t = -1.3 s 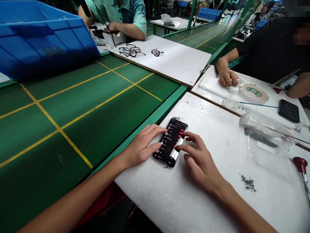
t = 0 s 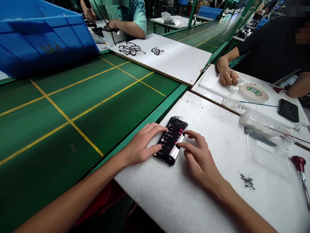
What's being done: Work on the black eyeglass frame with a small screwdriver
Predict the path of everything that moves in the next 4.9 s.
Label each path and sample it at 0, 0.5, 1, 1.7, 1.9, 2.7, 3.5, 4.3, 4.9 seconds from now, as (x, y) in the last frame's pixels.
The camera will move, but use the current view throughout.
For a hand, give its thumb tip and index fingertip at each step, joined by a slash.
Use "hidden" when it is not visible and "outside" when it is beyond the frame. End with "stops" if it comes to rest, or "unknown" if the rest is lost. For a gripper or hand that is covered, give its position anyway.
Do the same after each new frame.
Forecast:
right hand: (189, 153)/(177, 146) (188, 156)/(174, 152) (189, 154)/(176, 150) (188, 160)/(172, 156) (190, 156)/(175, 153) (187, 164)/(170, 160) (188, 157)/(174, 152) (188, 155)/(175, 147) (186, 155)/(175, 150)

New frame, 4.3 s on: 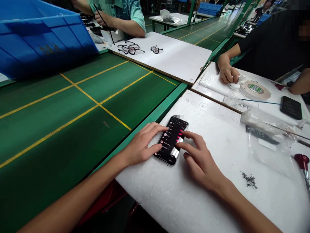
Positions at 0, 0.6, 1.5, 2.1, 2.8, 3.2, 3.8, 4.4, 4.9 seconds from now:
right hand: (189, 154)/(175, 146) (187, 154)/(175, 149) (185, 157)/(173, 154) (186, 157)/(173, 152) (185, 157)/(174, 153) (183, 161)/(171, 159) (184, 161)/(172, 158) (186, 161)/(173, 158) (186, 159)/(173, 155)

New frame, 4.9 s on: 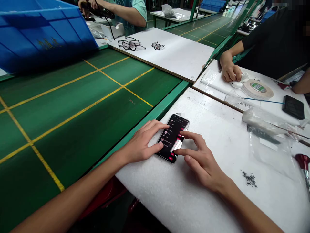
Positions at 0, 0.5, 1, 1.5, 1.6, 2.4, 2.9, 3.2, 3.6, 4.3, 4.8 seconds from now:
right hand: (187, 157)/(173, 153) (186, 150)/(176, 148) (189, 147)/(179, 144) (187, 148)/(179, 137) (188, 148)/(180, 138) (188, 149)/(179, 140) (186, 150)/(177, 147) (188, 149)/(177, 145) (187, 151)/(176, 148) (188, 152)/(176, 149) (185, 157)/(173, 155)

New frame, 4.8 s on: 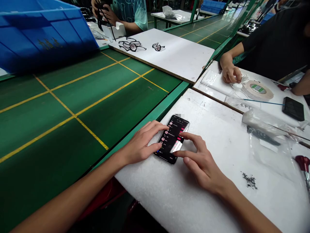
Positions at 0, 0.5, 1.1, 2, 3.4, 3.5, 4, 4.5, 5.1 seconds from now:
right hand: (185, 158)/(173, 155) (186, 158)/(174, 155) (186, 159)/(172, 155) (186, 151)/(175, 146) (186, 152)/(175, 148) (189, 148)/(178, 143) (188, 149)/(178, 143) (189, 147)/(179, 138) (186, 151)/(177, 147)

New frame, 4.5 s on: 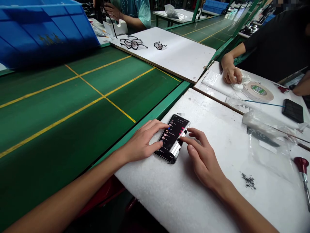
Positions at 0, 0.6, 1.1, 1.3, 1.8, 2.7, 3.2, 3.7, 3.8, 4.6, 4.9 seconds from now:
right hand: (189, 147)/(180, 138) (186, 151)/(177, 146) (187, 151)/(177, 147) (189, 150)/(178, 146) (187, 153)/(177, 149) (188, 155)/(176, 153) (187, 156)/(174, 153) (186, 156)/(174, 153) (187, 156)/(174, 153) (190, 148)/(179, 143) (190, 147)/(179, 142)

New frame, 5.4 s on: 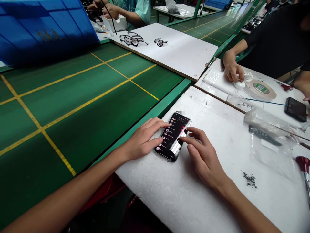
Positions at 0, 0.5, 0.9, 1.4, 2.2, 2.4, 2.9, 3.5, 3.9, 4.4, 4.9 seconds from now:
right hand: (190, 146)/(179, 139) (191, 145)/(181, 138) (190, 146)/(179, 140) (192, 146)/(179, 141) (192, 147)/(178, 143) (190, 148)/(176, 144) (192, 147)/(178, 143) (190, 151)/(176, 148) (189, 151)/(176, 148) (187, 156)/(173, 152) (187, 158)/(173, 153)

